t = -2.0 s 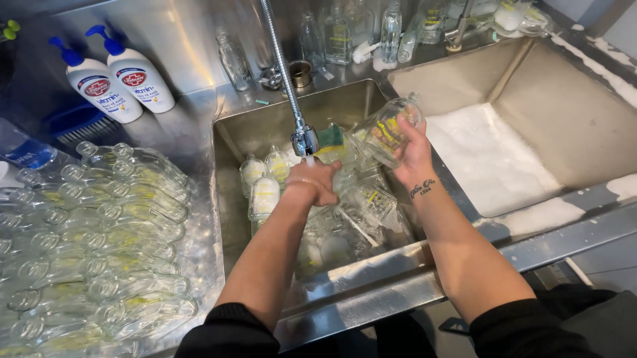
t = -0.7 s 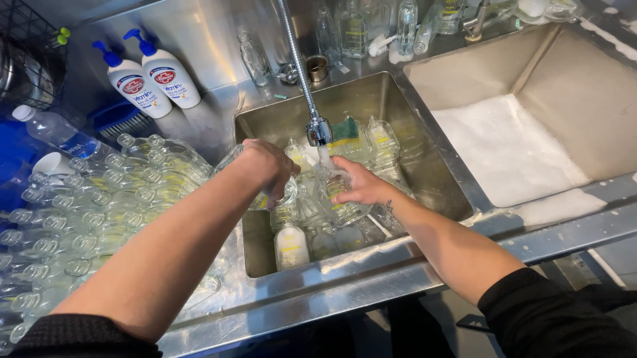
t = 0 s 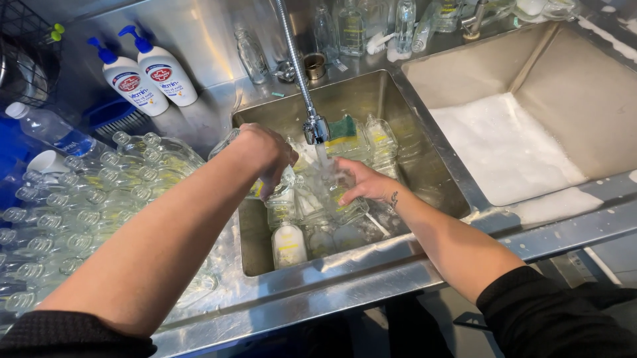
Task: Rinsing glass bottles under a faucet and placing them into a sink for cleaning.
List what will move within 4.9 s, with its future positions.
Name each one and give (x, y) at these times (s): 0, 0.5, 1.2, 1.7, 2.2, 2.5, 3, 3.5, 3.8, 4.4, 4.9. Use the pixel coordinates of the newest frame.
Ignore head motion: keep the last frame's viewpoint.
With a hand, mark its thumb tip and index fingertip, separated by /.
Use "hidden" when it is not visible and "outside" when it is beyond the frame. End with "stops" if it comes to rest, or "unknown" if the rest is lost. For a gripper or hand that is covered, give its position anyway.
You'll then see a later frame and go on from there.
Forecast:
bunch of clear glass bottles with yellow print: (244, 162) (243, 164) (242, 164) (235, 162) (229, 162) (229, 167) (227, 168) (225, 170) (225, 172) (232, 170) (234, 168)
left hand: (260, 194)/(288, 163) (259, 199)/(283, 165) (274, 190)/(280, 172) (274, 179)/(273, 175) (283, 182)/(271, 170) (290, 190)/(272, 178) (275, 184)/(273, 181) (273, 191)/(269, 189) (273, 189)/(266, 193) (284, 203)/(268, 188) (282, 210)/(263, 179)
right hand: (343, 204)/(326, 168) (344, 206)/(324, 166) (346, 206)/(326, 166) (346, 204)/(327, 166) (347, 204)/(328, 169) (348, 204)/(331, 171) (339, 206)/(331, 164) (340, 193)/(335, 157) stops

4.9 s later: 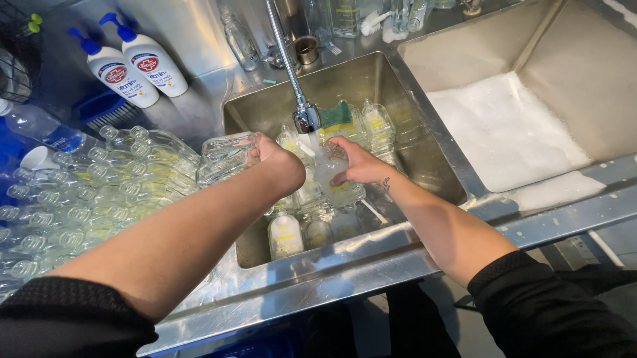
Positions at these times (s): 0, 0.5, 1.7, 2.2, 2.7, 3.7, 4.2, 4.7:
bunch of clear glass bottles with yellow print: (337, 175) (337, 175) (370, 118) (371, 102) (375, 96) (376, 104) (385, 100) (387, 106)
bunch of clear glass bottles with yellow print: (227, 159) (224, 166) (319, 176) (323, 168) (321, 170) (316, 168) (318, 170) (336, 182)
left hand: (277, 201)/(257, 170) (268, 205)/(251, 181) (333, 192)/(308, 150) (342, 186)/(314, 149) (341, 186)/(312, 149) (332, 177)/(300, 146) (334, 177)/(303, 147) (334, 156)/(340, 169)
right hand: (333, 184)/(329, 147) (331, 187)/(326, 148) (388, 103)/(372, 108) (384, 81)/(359, 92) (395, 91)/(369, 101) (385, 93)/(358, 104) (402, 93)/(379, 105) (403, 78)/(391, 94)

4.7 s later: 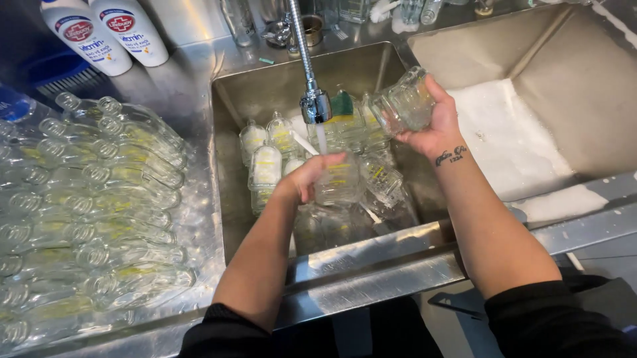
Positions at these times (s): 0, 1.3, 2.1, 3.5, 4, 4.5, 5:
bunch of clear glass bottles with yellow print: (402, 103) (370, 173) (371, 178) (335, 168) (329, 171) (333, 175) (333, 175)
bunch of clear glass bottles with yellow print: (336, 180) (229, 146) (249, 148) (227, 272) (185, 318) (163, 312) (162, 286)
left hand: (338, 153)/(341, 167) (274, 209)/(280, 179) (283, 211)/(289, 196) (252, 281)/(192, 227) (220, 331)/(148, 280) (191, 329)/(128, 274) (197, 299)/(132, 245)
right hand: (427, 75)/(406, 91) (364, 148)/(359, 158) (358, 144)/(356, 151) (343, 178)/(321, 131) (340, 179)/(324, 137) (340, 183)/(320, 141) (344, 181)/(325, 141)

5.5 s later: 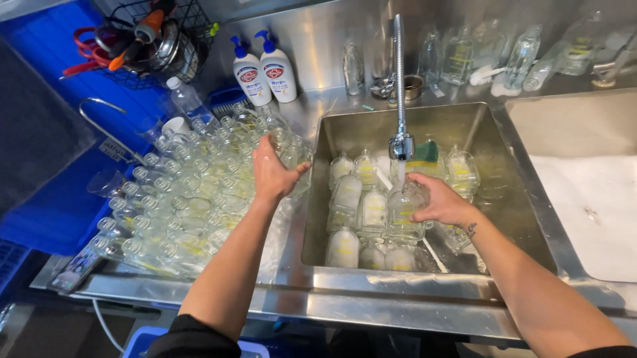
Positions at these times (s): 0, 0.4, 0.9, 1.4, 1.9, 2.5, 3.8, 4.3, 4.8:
bunch of clear glass bottles with yellow print: (407, 207) (409, 209) (410, 207) (408, 209) (403, 202) (402, 195) (407, 206) stops
bunch of clear glass bottles with yellow print: (285, 147) (286, 132) (270, 122) (268, 120) (262, 118) stops
left hand: (310, 168)/(273, 136) (309, 147)/(271, 122) (282, 143)/(254, 109) (284, 163)/(275, 115) (420, 220)/(396, 192) (424, 218)/(397, 190) (422, 223)/(406, 182) (420, 219)/(404, 180) (414, 222)/(398, 183)
right hand: (416, 220)/(405, 183) (416, 221)/(406, 184) (422, 218)/(413, 185) (415, 219)/(405, 185) (403, 214)/(398, 180) (390, 195)/(396, 175) (438, 175)/(452, 172) (430, 169)/(444, 173) (430, 162)/(438, 164)

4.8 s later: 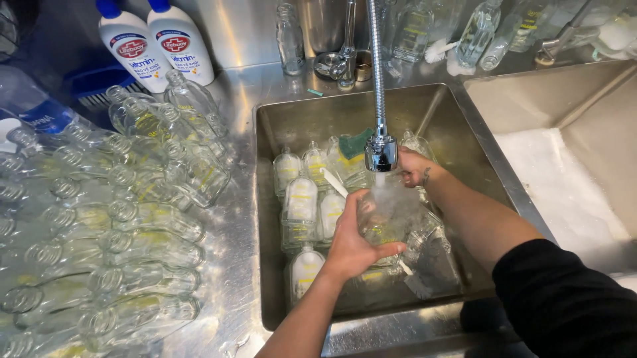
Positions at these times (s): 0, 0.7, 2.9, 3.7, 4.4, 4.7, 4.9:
bunch of clear glass bottles with yellow print: (386, 221) (379, 243) (329, 213) (363, 220) stops
bunch of clear glass bottles with yellow print: (403, 169) (475, 150) (398, 165) (443, 148) (446, 144) (454, 143) (454, 142)
left hand: (404, 249)/(373, 195) (409, 271)/(366, 214) (350, 226)/(315, 182) (383, 226)/(345, 182) stops
right hand: (384, 151)/(391, 151) (487, 157)/(490, 163) (431, 153)/(406, 147) (480, 134)/(437, 134) (483, 133)/(445, 127) (498, 130)/(451, 127) (492, 130)/(451, 129)

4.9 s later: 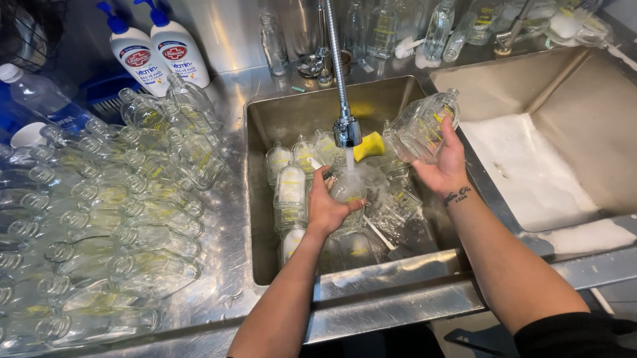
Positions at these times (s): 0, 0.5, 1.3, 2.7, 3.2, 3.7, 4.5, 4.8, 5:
bunch of clear glass bottles with yellow print: (347, 198) (346, 196) (348, 200) hidden hidden hidden (317, 207) (316, 208) (321, 213)
bunch of clear glass bottles with yellow print: (422, 128) (421, 132) (435, 126) hidden hidden hidden (409, 146) (388, 179) (369, 191)
right hand: (450, 115)/(420, 117) (448, 117)/(418, 118) (462, 112)/(432, 111) unknown

